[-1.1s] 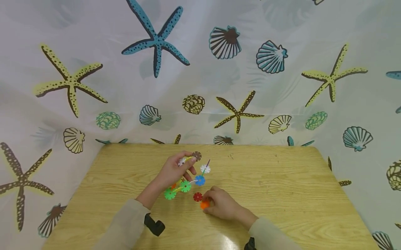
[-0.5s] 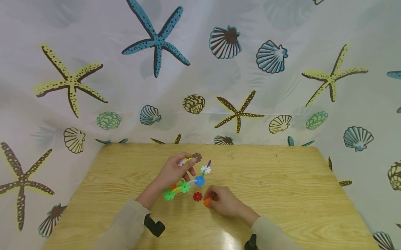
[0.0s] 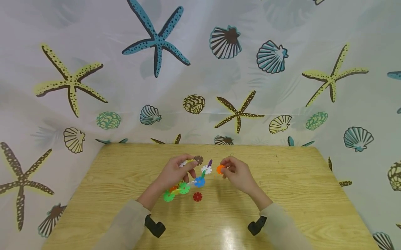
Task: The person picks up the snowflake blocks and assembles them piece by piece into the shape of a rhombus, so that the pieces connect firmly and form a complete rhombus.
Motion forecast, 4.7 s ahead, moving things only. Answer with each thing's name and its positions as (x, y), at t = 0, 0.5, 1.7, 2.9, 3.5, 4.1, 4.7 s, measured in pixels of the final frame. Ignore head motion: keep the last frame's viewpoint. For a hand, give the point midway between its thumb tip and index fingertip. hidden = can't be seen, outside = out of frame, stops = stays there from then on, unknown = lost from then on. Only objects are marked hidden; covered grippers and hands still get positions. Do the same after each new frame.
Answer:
orange snowflake block: (221, 169) (216, 158) (211, 164) (207, 154) (200, 154) (201, 156) (204, 158)
red snowflake block: (197, 197) (197, 197) (197, 197) (197, 197) (200, 196) (206, 189) (217, 157)
left hand: (188, 158) (192, 163) (194, 166) (192, 158) (188, 158) (190, 155) (193, 158)
right hand: (208, 163) (204, 155) (200, 161) (194, 185) (188, 191) (195, 179) (206, 150)

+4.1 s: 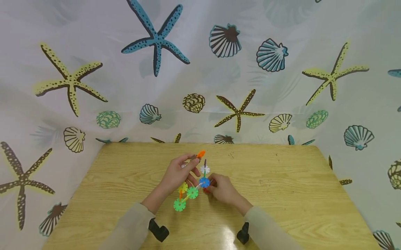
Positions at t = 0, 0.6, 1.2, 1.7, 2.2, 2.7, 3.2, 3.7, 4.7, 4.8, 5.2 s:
multicolored snowflake block assembly: (192, 181) (193, 182) (193, 185) (198, 187) (202, 181) (204, 182) (205, 182) (208, 183) (211, 180) stops
orange snowflake block: (201, 155) (204, 157) (207, 161) (210, 162) (208, 156) (208, 157) (209, 157) (210, 158) (208, 157) (206, 156) (211, 158)
red snowflake block: (206, 187) (217, 156) (215, 159) (216, 160) (213, 152) (213, 152) (213, 151) (214, 153) (211, 151) (209, 150) (214, 153)
left hand: (190, 155) (193, 157) (196, 164) (198, 165) (198, 160) (197, 161) (196, 161) (198, 157) stops
right hand: (195, 178) (206, 149) (202, 151) (202, 151) (206, 154) (200, 157) (204, 152) (203, 151) (205, 154) (205, 157) (207, 160)

